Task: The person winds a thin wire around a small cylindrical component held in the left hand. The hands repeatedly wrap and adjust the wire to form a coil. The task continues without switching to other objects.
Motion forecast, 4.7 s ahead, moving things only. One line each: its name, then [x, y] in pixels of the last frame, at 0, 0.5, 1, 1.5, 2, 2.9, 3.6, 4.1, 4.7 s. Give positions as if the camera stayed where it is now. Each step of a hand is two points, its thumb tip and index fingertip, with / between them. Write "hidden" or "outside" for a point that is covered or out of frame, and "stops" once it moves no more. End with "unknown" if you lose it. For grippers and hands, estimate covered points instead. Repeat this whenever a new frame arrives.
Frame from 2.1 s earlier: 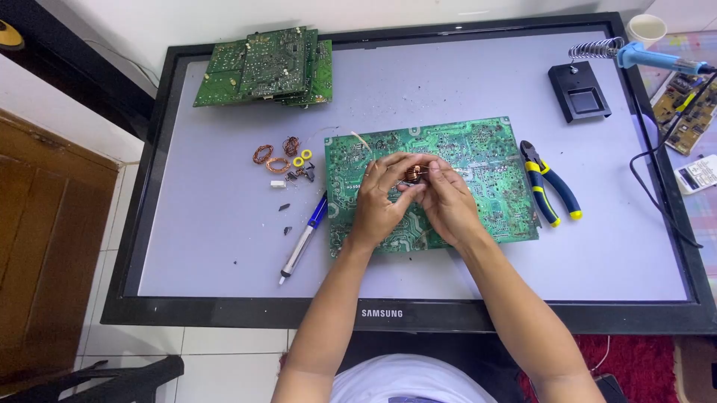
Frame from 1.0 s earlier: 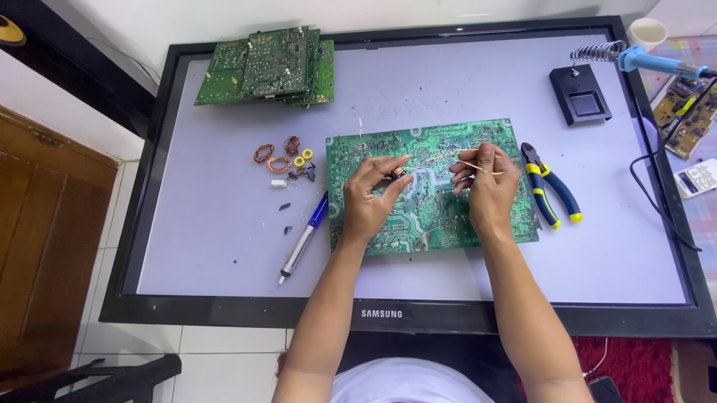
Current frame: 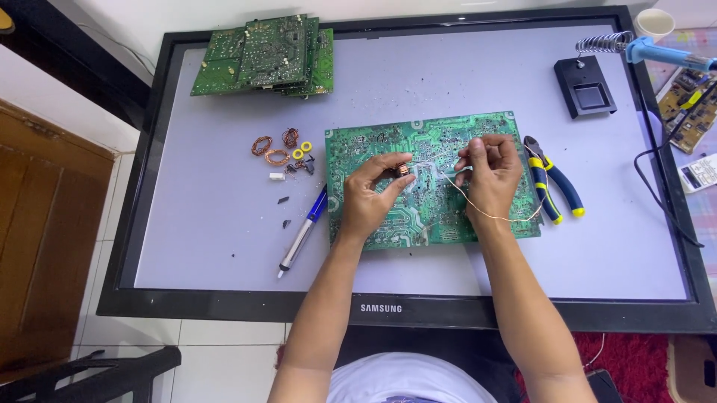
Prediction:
small copper-wound inductor core: [401, 170] [393, 168] [397, 166] [395, 165] [388, 164] [404, 173] [399, 168] [381, 157] [407, 173]
thin copper wire: [482, 212] [438, 171] [489, 116] [480, 50] [475, 79] [430, 160] [444, 169] [412, 126] [494, 194]
left hand: [413, 179]/[409, 157] [407, 172]/[403, 153] [412, 174]/[406, 145] [411, 175]/[399, 155] [404, 175]/[394, 150] [417, 181]/[413, 151] [414, 177]/[398, 158] [395, 162]/[376, 150] [420, 182]/[408, 161]
right hand: [477, 137]/[477, 145] [453, 144]/[442, 160] [418, 167]/[417, 166] [433, 159]/[435, 159] [457, 148]/[459, 146] [445, 148]/[438, 158] [447, 167]/[466, 158] [444, 173]/[465, 170] [435, 153]/[432, 149]

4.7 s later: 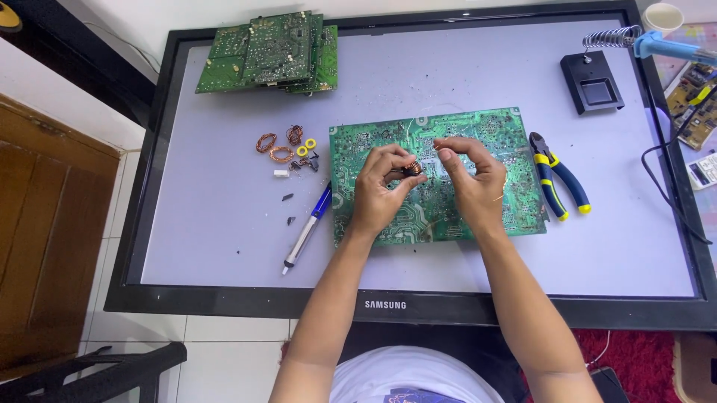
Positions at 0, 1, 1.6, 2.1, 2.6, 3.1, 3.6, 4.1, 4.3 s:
small copper-wound inductor core: [412, 169] [411, 173] [406, 169] [404, 166] [403, 167] [431, 201] [404, 174] [414, 170] [406, 165]
thin copper wire: [500, 190] [439, 105] [468, 205] [400, 129] [398, 103] [408, 136] [441, 176] [458, 172] [469, 177]
left hand: [425, 178]/[413, 157] [424, 176]/[420, 163] [415, 171]/[416, 157] [416, 172]/[403, 159] [418, 173]/[404, 159] [444, 215]/[439, 195] [405, 184]/[403, 174] [424, 186]/[431, 176] [418, 176]/[428, 165]
right hand: [441, 149]/[437, 145] [419, 163]/[423, 150] [411, 170]/[414, 173] [421, 162]/[415, 156] [433, 158]/[441, 153] [449, 139]/[455, 141] [465, 145]/[449, 129] [429, 157]/[430, 138] [426, 164]/[422, 147]

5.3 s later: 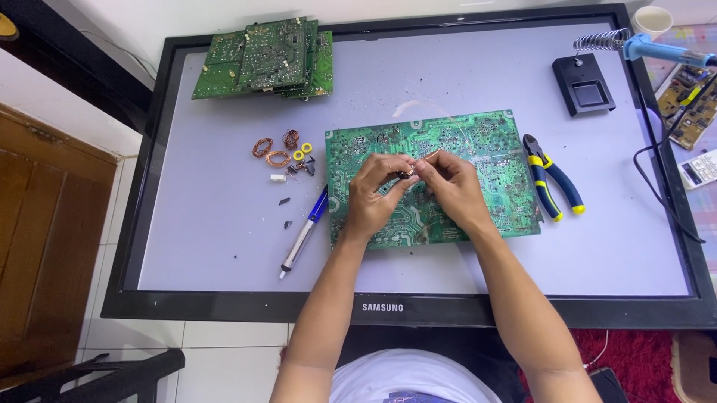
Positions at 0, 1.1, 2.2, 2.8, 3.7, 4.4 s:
small copper-wound inductor core: [406, 172] [389, 161] stops
thin copper wire: [431, 154] [436, 135] [465, 132] [408, 95] [489, 136] [503, 210]
left hand: [416, 178]/[412, 170] [402, 165]/[386, 164] [400, 164]/[383, 169] [405, 168]/[384, 173] [396, 164]/[390, 150] [403, 166]/[396, 150]
right hand: [416, 161]/[417, 175] [421, 162]/[437, 138] [480, 131]/[486, 124] [415, 168]/[414, 149] [498, 133]/[491, 132] [438, 154]/[430, 151]

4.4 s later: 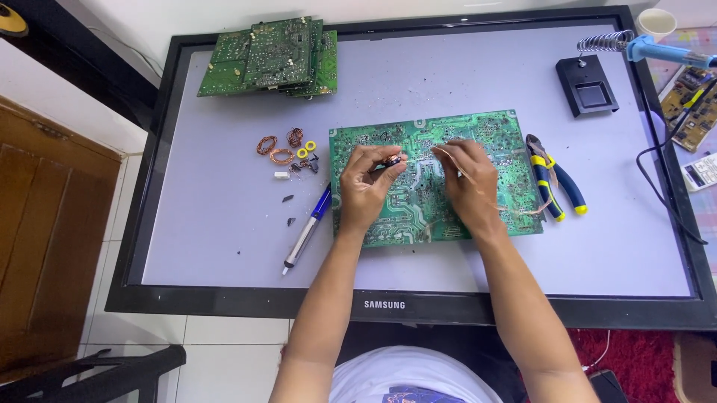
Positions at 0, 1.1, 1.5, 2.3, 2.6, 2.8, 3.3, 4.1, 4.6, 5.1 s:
small copper-wound inductor core: [392, 160] [405, 169] [412, 173] [405, 170] [403, 168] [402, 170] [395, 163] [403, 171] [399, 167] [398, 167]
thin copper wire: [504, 208] [432, 142] [433, 153] [494, 129] [426, 166] [427, 120] [410, 114] [427, 182] [419, 117] [464, 146]
left hand: [405, 164]/[398, 148] [418, 177]/[417, 156] [424, 179]/[428, 153] [415, 173]/[419, 156] [414, 172]/[416, 153] [410, 170]/[418, 155] [409, 167]/[403, 155] [417, 175]/[412, 163] [412, 172]/[407, 158] [410, 171]/[405, 158]
right hand: [440, 153]/[432, 150] [446, 151]/[445, 146] [442, 146]/[444, 146] [421, 169]/[426, 158] [407, 175]/[410, 179] [408, 171]/[414, 179] [412, 169]/[410, 156] [418, 164]/[422, 163] [434, 148]/[427, 154] [471, 133]/[463, 134]

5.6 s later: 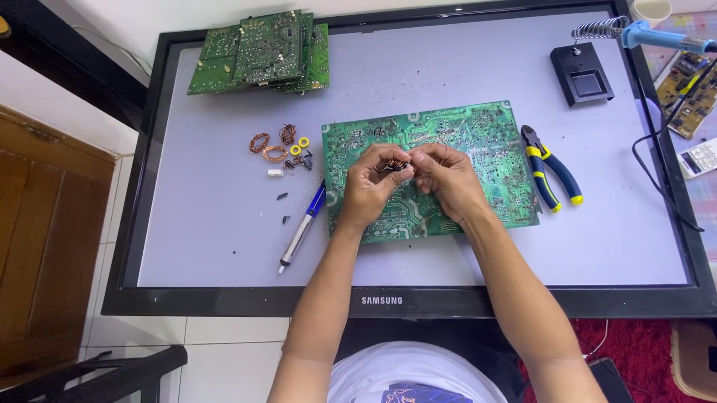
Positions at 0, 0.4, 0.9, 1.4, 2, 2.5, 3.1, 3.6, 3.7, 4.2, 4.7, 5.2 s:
small copper-wound inductor core: [398, 166] [393, 164] [390, 164] [389, 164] [401, 170] [403, 172] [381, 157] [399, 161] [398, 161] [398, 164] [400, 166] [413, 166]
thin copper wire: [420, 157] [494, 135] [465, 146] [475, 114] [375, 171] [506, 120] [600, 180] [470, 146] [481, 172] [468, 168] [455, 191] [496, 148]
left hand: [409, 169]/[404, 157] [407, 169]/[402, 159] [409, 163]/[400, 160] [407, 166]/[400, 157] [419, 174]/[411, 166] [421, 177]/[412, 166] [397, 165]/[386, 146] [413, 170]/[405, 147] [411, 170]/[403, 146] [409, 169]/[406, 145] [409, 167]/[409, 143] [417, 172]/[420, 147]
right hand: [416, 152]/[416, 158] [494, 119]/[489, 119] [428, 145]/[421, 141] [474, 125]/[474, 132] [419, 154]/[415, 149] [419, 155]/[413, 153] [558, 114]/[559, 113] [434, 141]/[435, 127] [424, 151]/[425, 143] [418, 158]/[418, 165] [416, 160]/[413, 161] [423, 155]/[424, 160]

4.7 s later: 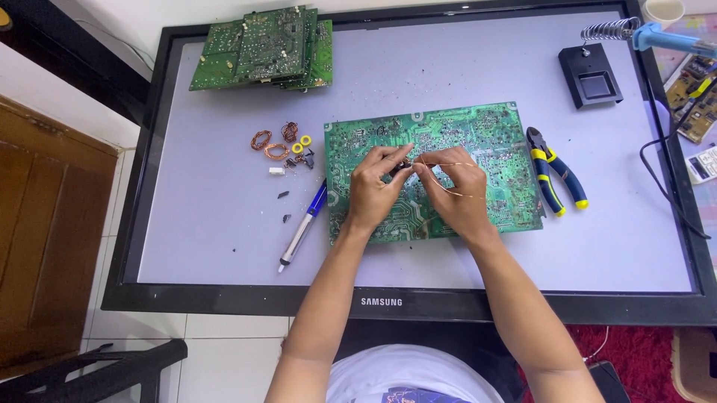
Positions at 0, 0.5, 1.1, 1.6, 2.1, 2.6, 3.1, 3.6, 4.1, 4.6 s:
small copper-wound inductor core: [401, 167] [414, 167] [408, 168] [406, 166] [402, 161] [399, 158] [400, 159] [400, 157] [402, 159] [389, 154]
thin copper wire: [457, 194] [499, 151] [429, 163] [427, 157] [431, 166] [435, 185] [465, 192] [419, 233] [367, 182] [434, 141]
left hand: [410, 168]/[411, 144] [419, 174]/[422, 149] [414, 171]/[419, 146] [410, 170]/[415, 143] [413, 168]/[410, 146] [405, 163]/[409, 145] [415, 163]/[410, 144] [413, 162]/[406, 144] [416, 165]/[408, 146] [404, 159]/[396, 145]
right hand: [417, 162]/[415, 163] [425, 156]/[426, 162] [418, 161]/[417, 165] [416, 163]/[409, 172] [412, 161]/[412, 167] [407, 167]/[416, 163] [414, 154]/[416, 153] [425, 145]/[430, 158] [449, 136]/[450, 151] [445, 145]/[444, 153]

